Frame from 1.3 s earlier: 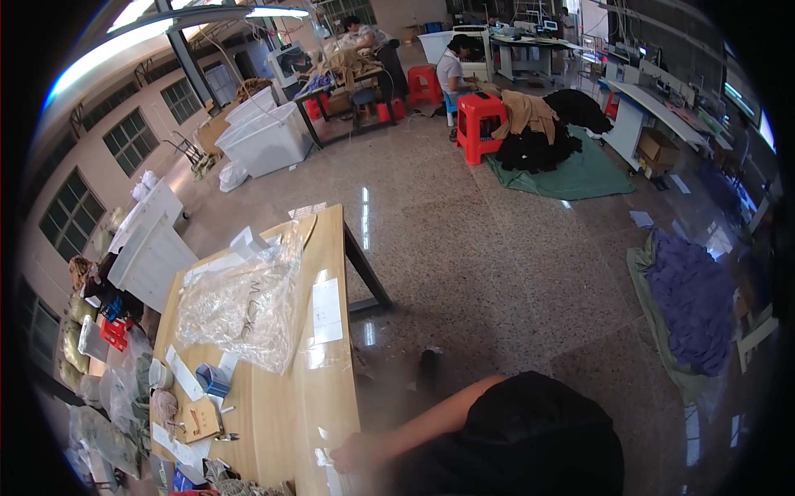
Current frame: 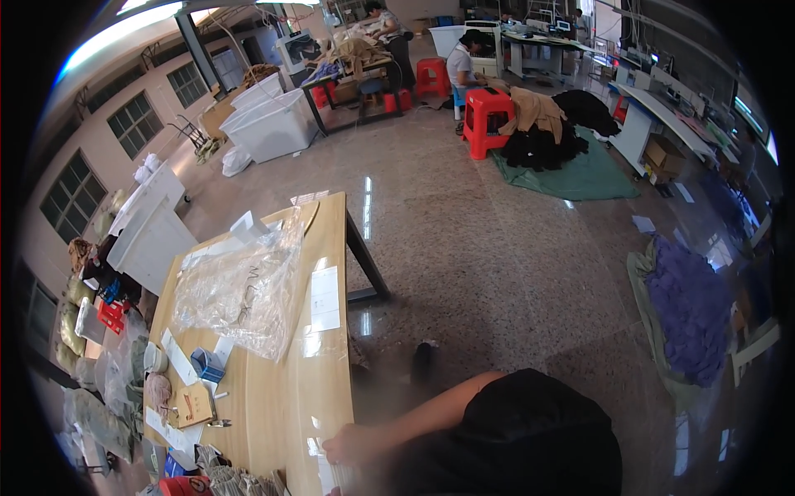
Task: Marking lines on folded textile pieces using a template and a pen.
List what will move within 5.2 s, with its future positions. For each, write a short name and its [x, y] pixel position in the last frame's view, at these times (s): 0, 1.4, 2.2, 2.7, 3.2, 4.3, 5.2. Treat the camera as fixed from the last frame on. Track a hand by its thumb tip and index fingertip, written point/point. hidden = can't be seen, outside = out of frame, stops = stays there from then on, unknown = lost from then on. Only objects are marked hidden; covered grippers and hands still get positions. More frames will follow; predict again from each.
white marking pen: hidden hidden [345, 444] [342, 453] [341, 461] [349, 495] hidden
small bunch of folded textile strips: [338, 477] [351, 490] [354, 488] [358, 487] [357, 486] [352, 485] hidden
left hand: [346, 495]/[336, 487] [369, 473]/[347, 471] [373, 464]/[347, 459] [386, 478]/[353, 473] outside outside outside
right hand: [343, 463]/[343, 460] [361, 451]/[346, 456] [346, 450]/[340, 448] [342, 458]/[338, 453] [341, 466]/[335, 464] outside outside

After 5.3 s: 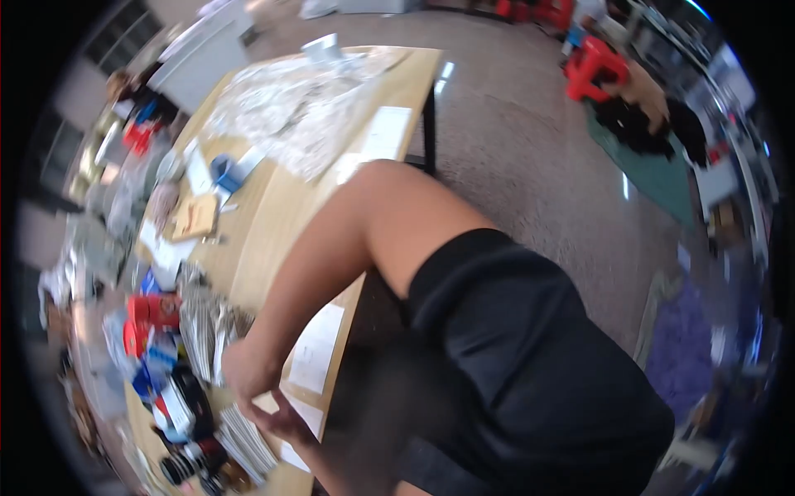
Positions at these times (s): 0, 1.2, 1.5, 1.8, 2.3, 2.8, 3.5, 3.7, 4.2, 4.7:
white marking pen: hidden hidden hidden hidden [364, 315] [357, 309] [344, 294] [341, 290] [333, 280] [336, 251]
left hand: [268, 390]/[239, 389] [312, 384]/[306, 371] [315, 396]/[311, 383] [341, 357]/[326, 339] [362, 335]/[336, 320] [358, 323]/[332, 312] [334, 349]/[329, 334] [336, 349]/[331, 338] [355, 337]/[331, 330] [371, 331]/[336, 312]
right hand: [262, 383]/[260, 381] [338, 322]/[335, 317] [343, 325]/[341, 319] [348, 326]/[345, 320] [355, 311]/[347, 311] [345, 305]/[340, 303] [329, 300]/[326, 298] [328, 299]/[324, 297] [335, 293]/[333, 285] [322, 271]/[324, 273]

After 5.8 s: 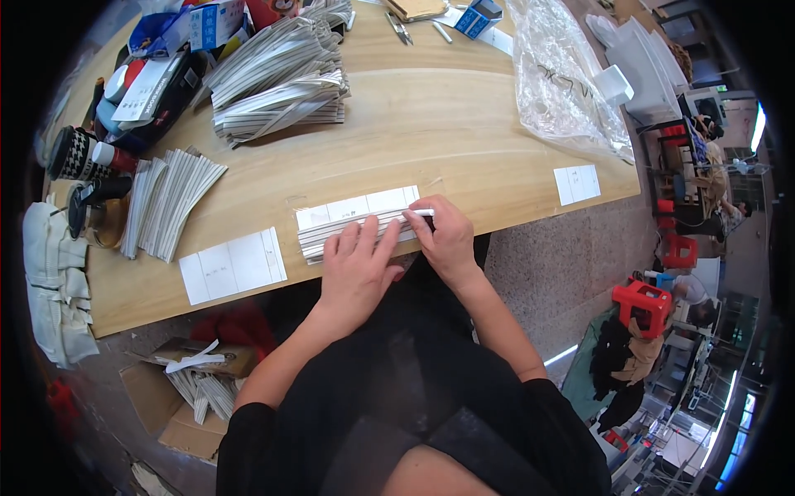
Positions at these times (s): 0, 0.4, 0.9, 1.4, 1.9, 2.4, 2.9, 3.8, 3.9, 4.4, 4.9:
white marking pen: [420, 212] [433, 208] [392, 219] [360, 222] [398, 175] [375, 71] [387, 124] [409, 228] [410, 230] [415, 240] [420, 251]
small bunch of folded textile strips: hidden hidden hidden hidden hidden hidden [329, 115] [366, 223] [363, 225] [342, 242] [350, 238]
left hand: [394, 269]/[396, 225] [354, 274]/[343, 238] unknown
right hand: [410, 212]/[416, 208] [416, 204]/[418, 198] [383, 216]/[386, 212] [347, 230]/[348, 221] [390, 173]/[384, 176] [358, 72]/[355, 75] [343, 142]/[340, 118] [401, 230]/[399, 219] [399, 232]/[397, 221] [395, 247]/[390, 230] [420, 241]/[411, 225]

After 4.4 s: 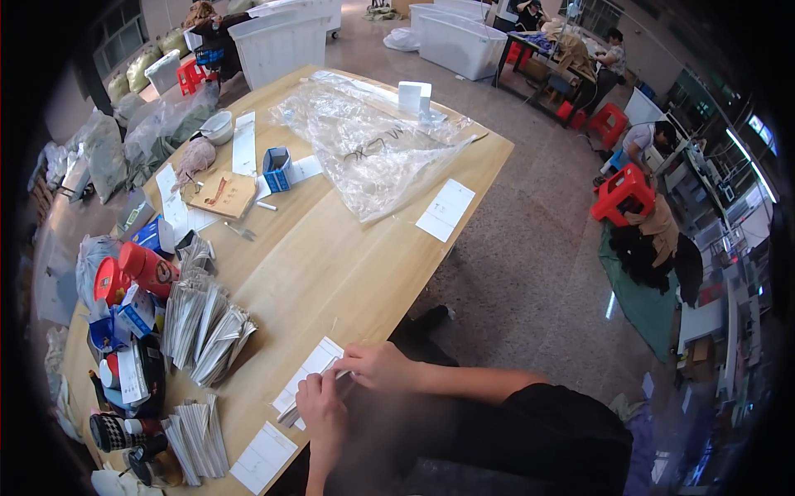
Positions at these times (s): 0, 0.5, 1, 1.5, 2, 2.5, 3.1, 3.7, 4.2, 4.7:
white marking pen: [360, 361] [368, 366] [374, 339] [356, 339] [353, 343] [349, 332] [333, 364] [320, 375] [310, 338] [311, 320]
small bunch of folded textile strips: [314, 397] [318, 391] [321, 387] [323, 386] [324, 388] [328, 382] [326, 386] [330, 382] [318, 388] [227, 430]
left hand: [330, 389]/[333, 371] [350, 388]/[336, 362] [358, 387]/[342, 354] [357, 383]/[339, 355] [360, 382]/[338, 356] [338, 419]/[312, 398] [338, 418]/[313, 396] [335, 415]/[314, 395] [322, 403]/[310, 398] [238, 437]/[192, 433]
right hand: [353, 375]/[339, 367] [365, 358]/[347, 355] [363, 344]/[355, 339] [349, 345]/[344, 340] [349, 347]/[346, 341] [339, 342]/[341, 336] [329, 368]/[328, 363] [315, 381]/[314, 378] [302, 338]/[310, 346] [304, 329]/[298, 332]

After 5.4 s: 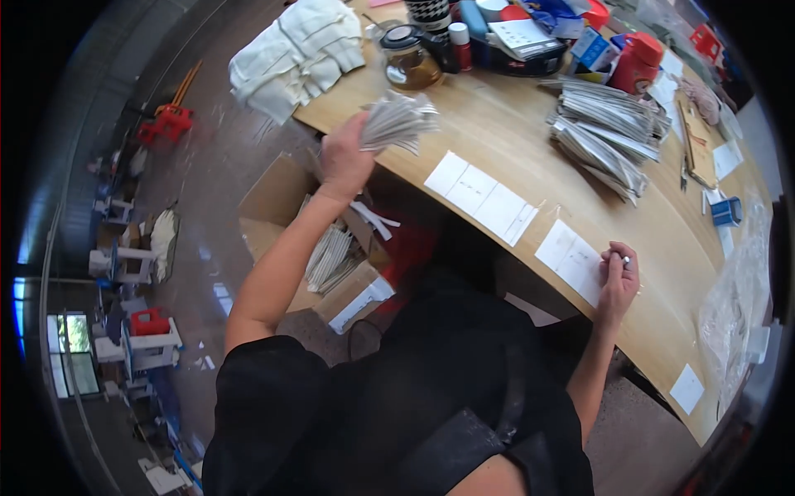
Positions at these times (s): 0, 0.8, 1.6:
white marking pen: [625, 262] hidden [585, 320]
small bunch of folded textile strips: hidden [587, 159] [574, 276]
left hand: [377, 139]/[368, 114] [361, 179]/[365, 180] [551, 266]/[572, 261]
right hand: [615, 253]/[611, 245] [613, 180]/[623, 175] [589, 314]/[594, 303]

